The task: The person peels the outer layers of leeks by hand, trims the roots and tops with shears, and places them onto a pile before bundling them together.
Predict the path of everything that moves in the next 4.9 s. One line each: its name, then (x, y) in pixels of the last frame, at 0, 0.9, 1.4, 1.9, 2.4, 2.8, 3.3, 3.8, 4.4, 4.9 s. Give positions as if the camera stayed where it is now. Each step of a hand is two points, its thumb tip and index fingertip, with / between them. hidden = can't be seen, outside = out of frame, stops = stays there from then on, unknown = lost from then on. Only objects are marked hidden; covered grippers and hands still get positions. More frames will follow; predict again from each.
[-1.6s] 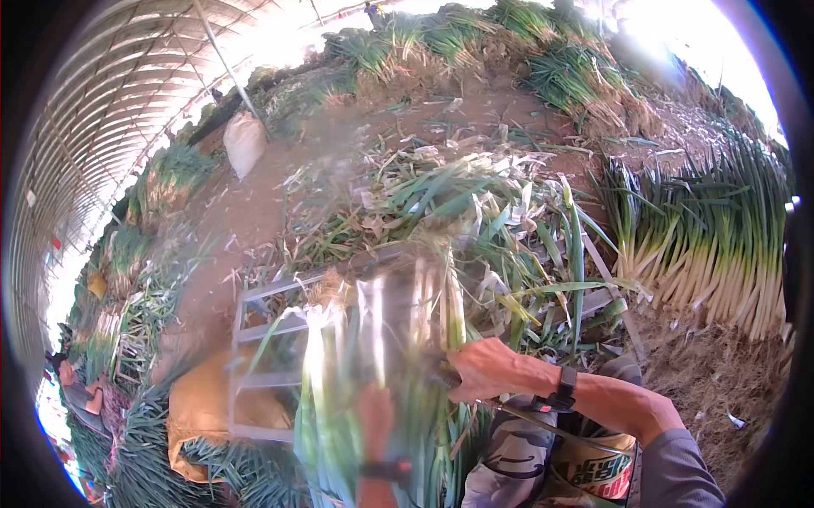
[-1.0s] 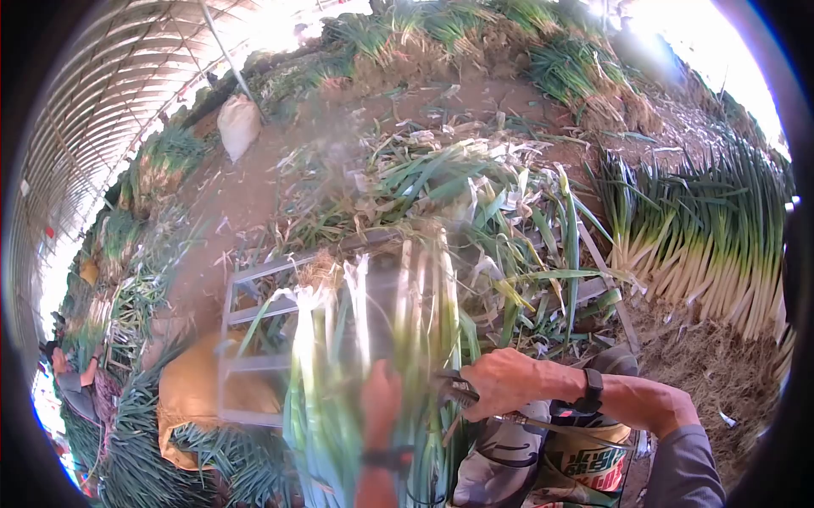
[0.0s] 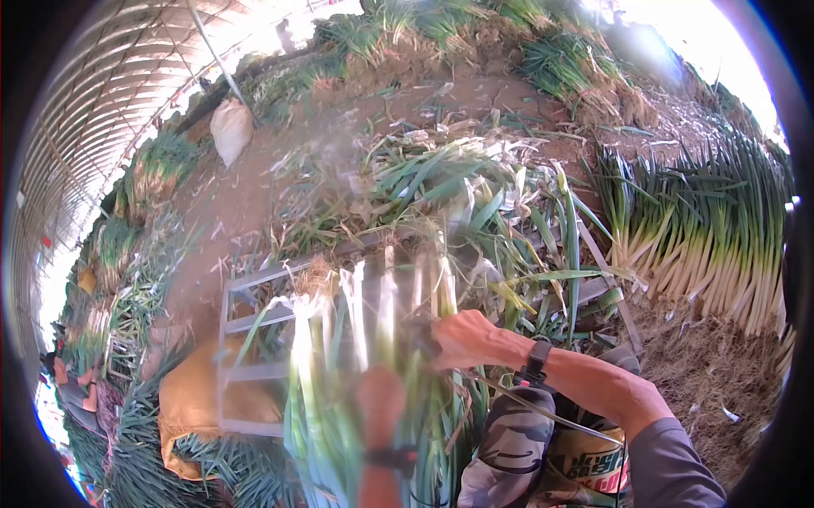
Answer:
dark metal trimming tool: (424, 338) (412, 303) (453, 368) (475, 393) (465, 402) (456, 369) (440, 331) (453, 356) (480, 350) (532, 316)
leek: (387, 320) (389, 314) (376, 325) (370, 329) stops
leek: (417, 295) (417, 295) (417, 295) (417, 295) (414, 335) (411, 333) (408, 324) (393, 326) (392, 334) (392, 334)
left hand: (393, 375)/(386, 375) (398, 368)/(384, 363) (389, 375)/(370, 369) (410, 392)/(395, 378) (414, 379)/(401, 370) (413, 380)/(403, 371) (412, 380)/(403, 373) (410, 379)/(388, 366) (414, 389)/(396, 369) (431, 385)/(427, 369)
right hand: (442, 364)/(455, 345) (427, 321)/(429, 308) (469, 389)/(477, 366) (497, 422)/(509, 388) (487, 428)/(498, 398) (472, 397)/(486, 371) (461, 349)/(469, 340) (466, 382)/(465, 361) (492, 376)/(503, 345) (535, 350)/(549, 315)

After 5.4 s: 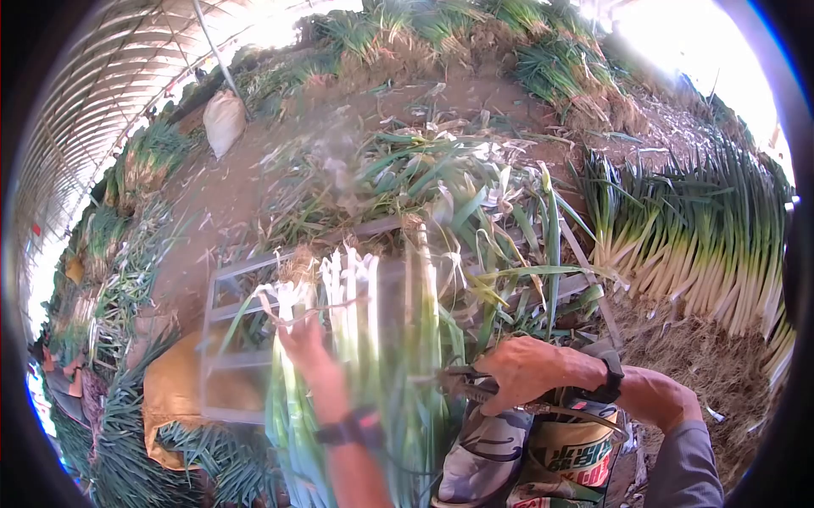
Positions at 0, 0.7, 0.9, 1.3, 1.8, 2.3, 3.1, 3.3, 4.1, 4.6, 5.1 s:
dark metal trimming tool: (468, 382) (458, 393) (454, 389) (452, 382) (441, 337) (427, 298) (480, 349) (497, 351) (477, 334) (454, 291) (471, 304)
leek: (410, 311) (407, 319) (406, 319) (406, 318) (409, 316) (407, 314) (361, 308) (350, 322) (353, 311) stops
leek: (429, 302) (429, 302) (429, 302) (429, 302) (429, 302) (429, 302) (429, 302) (429, 302) (444, 295) (436, 285) (433, 281)
left hand: (319, 323)/(306, 312) (412, 376)/(399, 370) (412, 379)/(400, 373) (410, 377)/(400, 370) (413, 375)/(402, 367) (414, 375)/(402, 369) (366, 373)/(363, 371) (352, 379)/(340, 368) (444, 348)/(432, 341) (451, 345)/(441, 342) (443, 338)/(427, 335)
right hand: (489, 409)/(501, 378) (481, 417)/(489, 388) (479, 414)/(488, 386) (474, 407)/(486, 381) (460, 365)/(471, 346) (441, 321)/(451, 311) (494, 384)/(507, 351) (509, 383)/(521, 352) (491, 357)/(504, 332) (470, 306)/(480, 298) (487, 335)/(498, 309)

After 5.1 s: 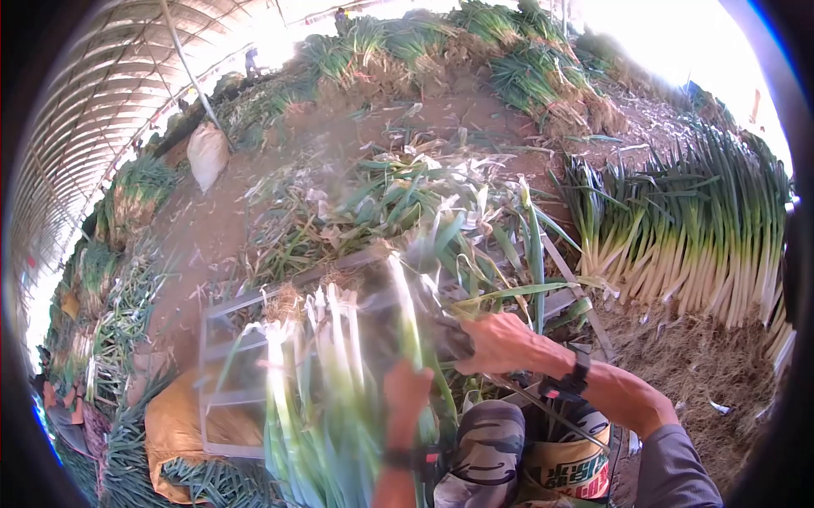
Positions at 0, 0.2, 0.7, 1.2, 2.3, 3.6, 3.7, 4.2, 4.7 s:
dark metal trimming tool: (449, 337) (481, 362) (466, 386) (456, 390) (450, 381) (418, 334) (417, 331) (449, 387) (466, 356)
leek: (407, 320) (409, 318) (396, 330) (392, 347) (354, 352) stops
left hand: (428, 369)/(412, 367) (422, 372)/(411, 367) (404, 379)/(394, 372) (424, 387)/(399, 375) (421, 381)/(408, 369) (414, 375)/(405, 376) (415, 375)/(405, 377) (419, 382)/(407, 380) (414, 383)/(400, 380)
right hand: (467, 367)/(478, 339) (492, 393)/(501, 360) (487, 410)/(496, 384) (483, 414)/(491, 389) (466, 405)/(481, 381) (436, 356)/(444, 343) (433, 349)/(442, 341) (463, 415)/(471, 383) (484, 380)/(493, 362)

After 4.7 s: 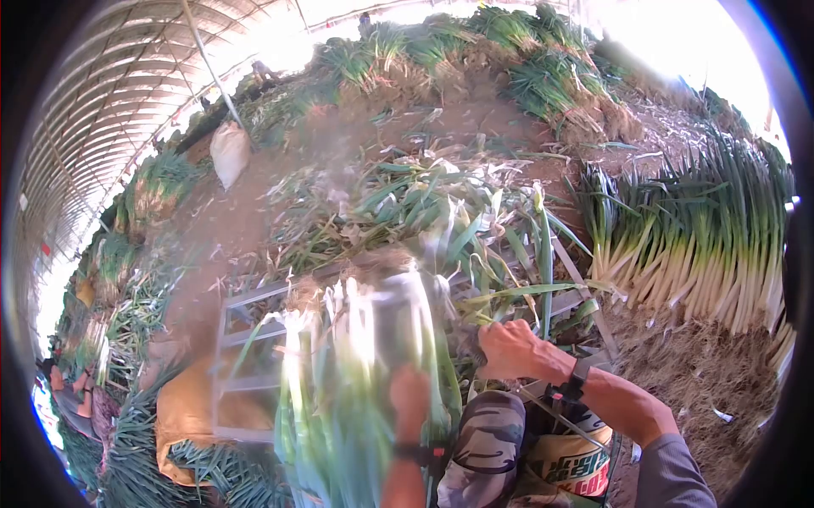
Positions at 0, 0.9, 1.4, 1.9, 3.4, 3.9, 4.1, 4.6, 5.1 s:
thin leek stalk: hidden hidden (410, 396) (432, 409) (167, 501) hidden hidden hidden hidden
left hand: (423, 372)/(409, 369) (371, 433)/(368, 431) (412, 496)/(410, 491) outside/(407, 497) outside outside outside (379, 467)/(370, 460) (439, 369)/(419, 355)
right hand: (488, 369)/(497, 353) (450, 343)/(446, 312) (436, 356)/(433, 310) (482, 267)/(484, 257) (469, 365)/(464, 345) (468, 373)/(461, 356) (471, 370)/(466, 354) (458, 348)/(461, 348) (458, 333)/(450, 309)

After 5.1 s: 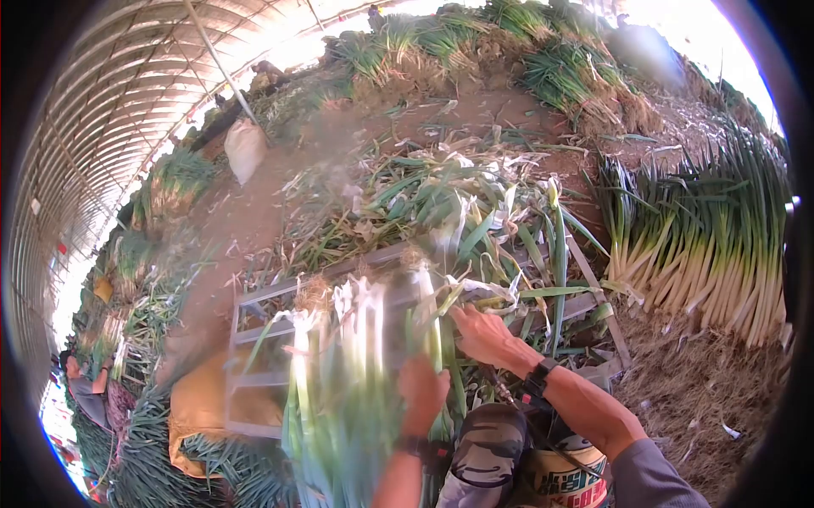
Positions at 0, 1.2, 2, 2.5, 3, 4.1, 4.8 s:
bunch of leeks: (429, 333) (417, 318) (422, 324) (429, 327) (433, 325) (436, 326) (428, 327)
left hand: (445, 374)/(424, 358) (439, 366)/(419, 356) (415, 367)/(401, 356) (377, 381)/(360, 377) (390, 377)/(373, 370) (365, 382)/(358, 372) (456, 378)/(422, 352)
right hand: (463, 339)/(456, 313) (427, 329)/(433, 321) (433, 345)/(438, 350) (432, 348)/(427, 344) (436, 349)/(429, 342) (434, 335)/(430, 336) (429, 347)/(422, 347)

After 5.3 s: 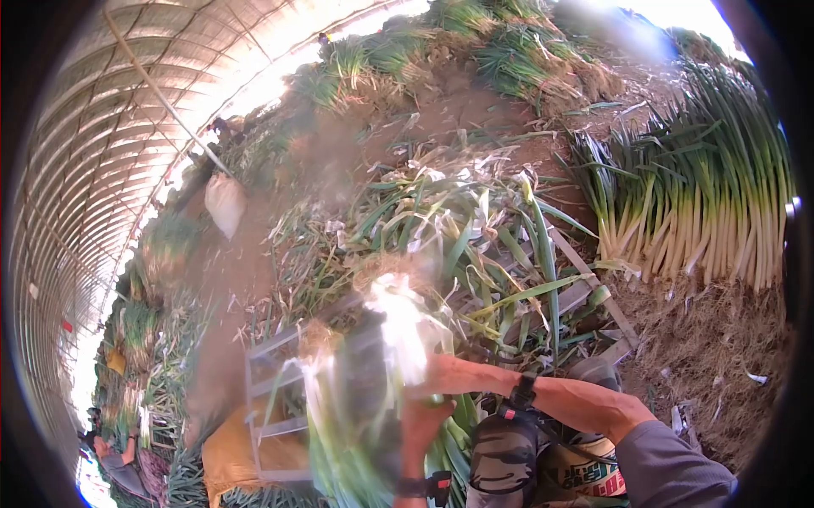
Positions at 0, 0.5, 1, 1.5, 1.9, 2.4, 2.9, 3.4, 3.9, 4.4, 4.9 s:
bunch of leeks: (413, 362) (404, 370) (393, 385) (353, 429) (347, 442) (331, 458) (336, 449) (378, 433) (395, 443) (427, 414) (411, 429)
loose leek peels and leaves: hidden hidden (424, 362) (450, 277) (430, 402) (391, 242) (347, 234) hidden hidden hidden hidden
left hand: (455, 402)/(438, 389) (441, 409)/(417, 394) (437, 450)/(398, 430) (404, 490)/(386, 467) (407, 502)/(393, 478) outside/(384, 491) (395, 504)/(382, 478) (416, 491)/(410, 477) (433, 507)/(429, 486) (452, 489)/(442, 468) (454, 486)/(413, 454)
right hand: (415, 390)/(432, 388) (424, 404)/(427, 383) (404, 331)/(400, 313) (472, 250)/(465, 241) (437, 383)/(413, 370) (423, 233)/(417, 229) (378, 221)/(374, 203) (330, 359)/(321, 344) (389, 410)/(390, 381) (422, 297)/(422, 298) (391, 387)/(386, 376)

